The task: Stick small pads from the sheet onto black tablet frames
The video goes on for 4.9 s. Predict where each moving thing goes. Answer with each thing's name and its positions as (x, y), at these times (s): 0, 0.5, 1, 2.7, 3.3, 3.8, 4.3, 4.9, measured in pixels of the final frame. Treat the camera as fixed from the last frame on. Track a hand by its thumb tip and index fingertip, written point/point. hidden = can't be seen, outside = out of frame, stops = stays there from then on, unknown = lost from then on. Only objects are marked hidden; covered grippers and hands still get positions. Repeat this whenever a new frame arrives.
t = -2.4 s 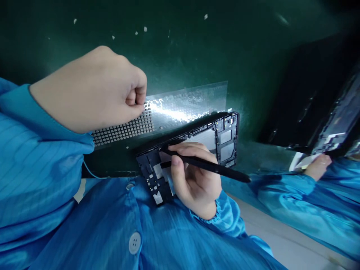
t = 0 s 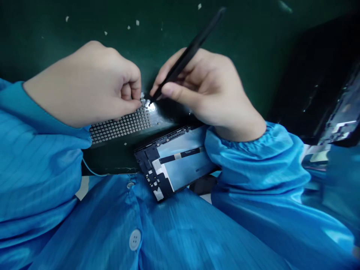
black tweezers: (188, 54) (266, 128) (223, 60) (180, 75) (277, 82) (276, 176) (277, 191) outside
clear sheet of small pads: (150, 116) (151, 115) (153, 113) (152, 116) (161, 111) (168, 104) (168, 104) (162, 101)
black tablet frame: (183, 157) (183, 157) (183, 157) (183, 157) (183, 157) (186, 152) (188, 148) outside
right hand: (162, 97)/(161, 90) (225, 123)/(230, 117) (172, 106)/(174, 97) (151, 103)/(149, 100) (240, 93)/(242, 98) (247, 168)/(253, 166) (253, 177)/(251, 179) outside

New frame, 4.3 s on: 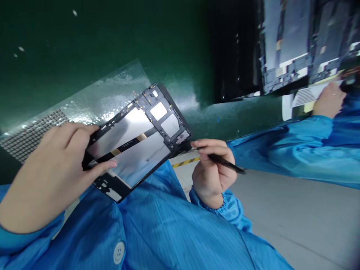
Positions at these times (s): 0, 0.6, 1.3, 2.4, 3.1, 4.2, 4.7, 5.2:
black tweezers: (219, 160) outside hidden (56, 90) (105, 149) (47, 96) (111, 143) (55, 99)
clear sheet of small pads: (72, 113) (47, 114) outside (82, 126) (67, 121) (81, 126) (75, 121) (77, 125)
black tablet frame: (138, 143) outside outside outside hidden hidden hidden hidden
left hand: (114, 163)/(101, 129) (64, 105)/(68, 99) outside/(7, 56) (61, 120)/(65, 122) (46, 113)/(62, 124) (59, 118)/(66, 121) (42, 113)/(66, 118) (55, 119)/(64, 120)
right hand: (199, 153)/(194, 155) outside unknown

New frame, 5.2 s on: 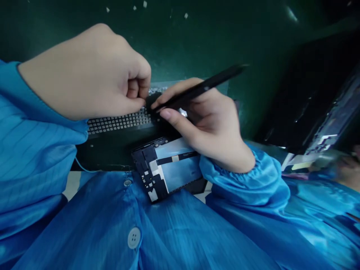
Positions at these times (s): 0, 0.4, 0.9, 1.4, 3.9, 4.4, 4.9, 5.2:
black tweezers: (200, 89) (192, 89) (266, 134) (263, 91) (292, 161) (269, 184) (261, 192) (243, 204)
clear sheet of small pads: (152, 111) (151, 113) (153, 110) (154, 107) (151, 93) stops
black tablet frame: (180, 159) (180, 159) (180, 159) (180, 159) hidden hidden (185, 146) (201, 157)
left hand: (141, 97)/(134, 98) (148, 99)/(134, 98) unknown
right hand: (162, 116)/(160, 110) (153, 110)/(155, 106) (228, 128)/(234, 123) (190, 117)/(190, 110) (266, 157)/(263, 157) (237, 172)/(248, 172) (232, 180)/(230, 183) (232, 184)/(230, 170)

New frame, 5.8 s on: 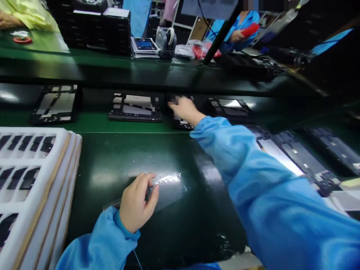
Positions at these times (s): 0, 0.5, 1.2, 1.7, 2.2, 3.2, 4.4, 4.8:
black tweezers: (226, 244) (185, 199) (151, 178) (151, 179) (184, 236) (154, 183) stops
clear sheet of small pads: (152, 194) (160, 202) (145, 210) (148, 206) (150, 204) (147, 206) (149, 209) (149, 209)
black tablet frame: (135, 107) (146, 142) (186, 241) stops
left hand: (158, 185)/(154, 177) (143, 151)/(143, 148) (138, 197)/(137, 201) (138, 195)/(137, 199) (141, 195)/(135, 199) (141, 196)/(139, 201) (146, 196)/(138, 200) (144, 195)/(137, 199)
right hand: (168, 106)/(172, 106) (173, 194)/(188, 210) (142, 194)/(143, 189) (142, 196)/(145, 190) (170, 239)/(168, 234) (142, 198)/(146, 191) (143, 200)/(148, 191) (144, 202)/(148, 193)

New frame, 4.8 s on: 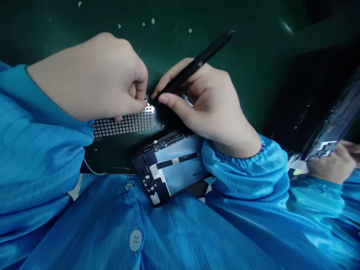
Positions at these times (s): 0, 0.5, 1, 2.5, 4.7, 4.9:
black tweezers: (192, 67) (272, 132) (250, 75) (316, 102) (271, 202) (214, 205)
clear sheet of small pads: (154, 118) (155, 116) (156, 114) (157, 110) (168, 104) (168, 104)
black tablet frame: (180, 161) (180, 161) (180, 161) (180, 161) hidden (189, 161)
right hand: (151, 102)/(160, 92) (226, 126)/(229, 124) (188, 106)/(190, 100) (217, 112)/(219, 104) (238, 186)/(236, 188) (203, 200)/(206, 185)

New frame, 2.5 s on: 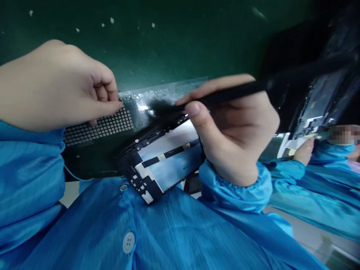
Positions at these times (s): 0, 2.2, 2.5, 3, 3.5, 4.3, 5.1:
black tweezers: (259, 86) (258, 187) (205, 196) hidden hidden hidden (150, 77)
clear sheet of small pads: (135, 111) (139, 105) (139, 105) (139, 105) (139, 105) (142, 109) (136, 117)
black tablet frame: (166, 156) hidden (181, 157) outside outside stops
black tablet frame: hidden hidden outside outside hidden (166, 156) (166, 156)
right hand: (182, 107)/(181, 99) (226, 175)/(224, 177) (192, 193)/(196, 178) unknown

